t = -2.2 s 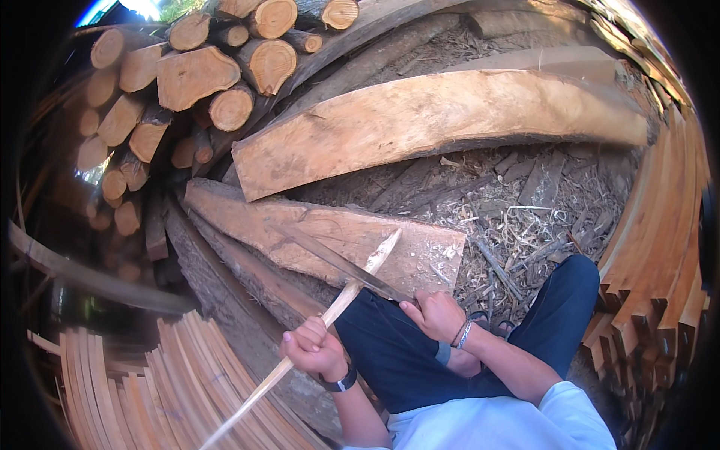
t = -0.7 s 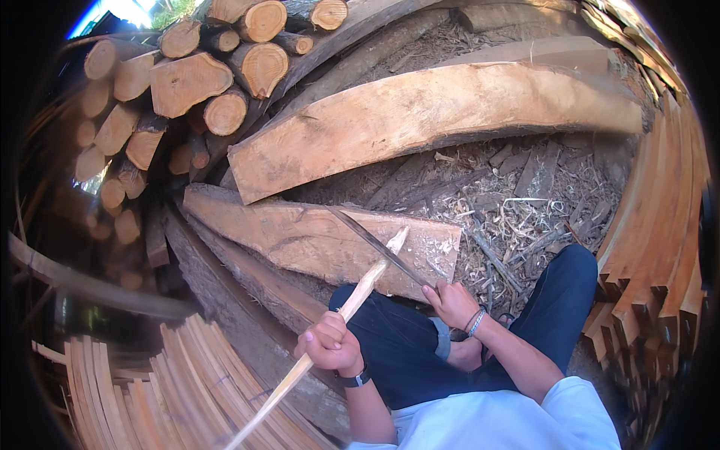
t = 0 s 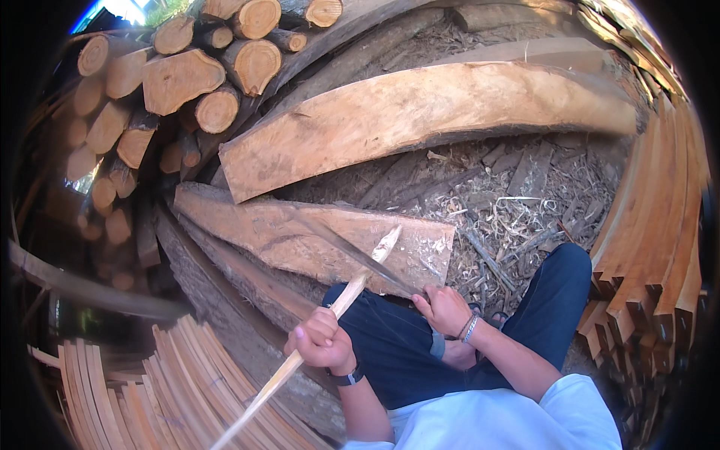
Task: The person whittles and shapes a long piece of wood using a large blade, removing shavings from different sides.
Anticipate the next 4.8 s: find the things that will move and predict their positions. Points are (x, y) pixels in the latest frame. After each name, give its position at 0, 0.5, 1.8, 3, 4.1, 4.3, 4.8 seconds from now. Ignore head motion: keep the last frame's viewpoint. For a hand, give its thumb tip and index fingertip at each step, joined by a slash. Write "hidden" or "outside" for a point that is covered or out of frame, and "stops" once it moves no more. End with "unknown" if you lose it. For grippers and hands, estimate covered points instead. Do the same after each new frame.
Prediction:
long pale carved wooden stick: (335, 312) (336, 310) (353, 303) (348, 310) (352, 303) (360, 301) (349, 296)
long steel machete: (366, 261) (380, 258) (392, 246) (407, 242) (395, 245) (401, 249) (442, 232)
left hand: (293, 328)/(320, 347) (292, 328)/(319, 347) (312, 317)/(339, 340) (320, 310)/(341, 335) (331, 332)/(331, 349) (350, 326)/(346, 345) (330, 313)/(330, 332)
right hand: (414, 295)/(431, 303) (414, 294)/(429, 303) (434, 286)/(447, 298) (444, 280)/(451, 296) (441, 283)/(452, 290) (445, 295)/(456, 304) (468, 279)/(472, 300)

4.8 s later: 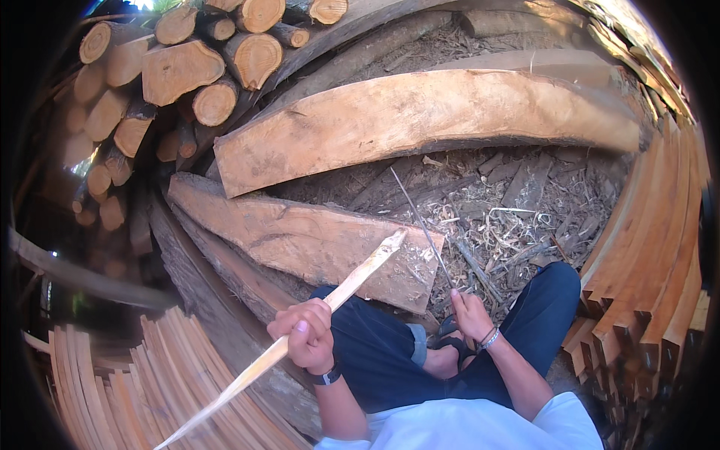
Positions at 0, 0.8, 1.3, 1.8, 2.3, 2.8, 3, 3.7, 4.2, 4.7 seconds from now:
long pale carved wooden stick: (326, 307) (315, 308) (316, 310) (318, 309) (313, 312) (317, 316) (317, 316) (325, 323) (303, 318) (291, 306)
long steel machete: (430, 242) (380, 240) (386, 249) (407, 249) (402, 260) (391, 257) (391, 248) (391, 259) (395, 256) (403, 254)
left hand: (306, 323)/(306, 341) (317, 310)/(317, 329) (310, 309)/(311, 329) (284, 319)/(296, 341) (269, 327)/(285, 346) (278, 335)/(292, 353) (280, 335)/(293, 353) (304, 353)/(305, 363) (307, 312)/(309, 330) (316, 278)/(314, 304)
right hand: (453, 291)/(456, 312) (433, 306)/(437, 324) (430, 302)/(435, 322) (437, 298)/(438, 324) (430, 297)/(435, 322) (424, 299)/(430, 325) (424, 297)/(431, 326) (427, 305)/(433, 328) (429, 301)/(433, 325) (432, 298)/(439, 319)

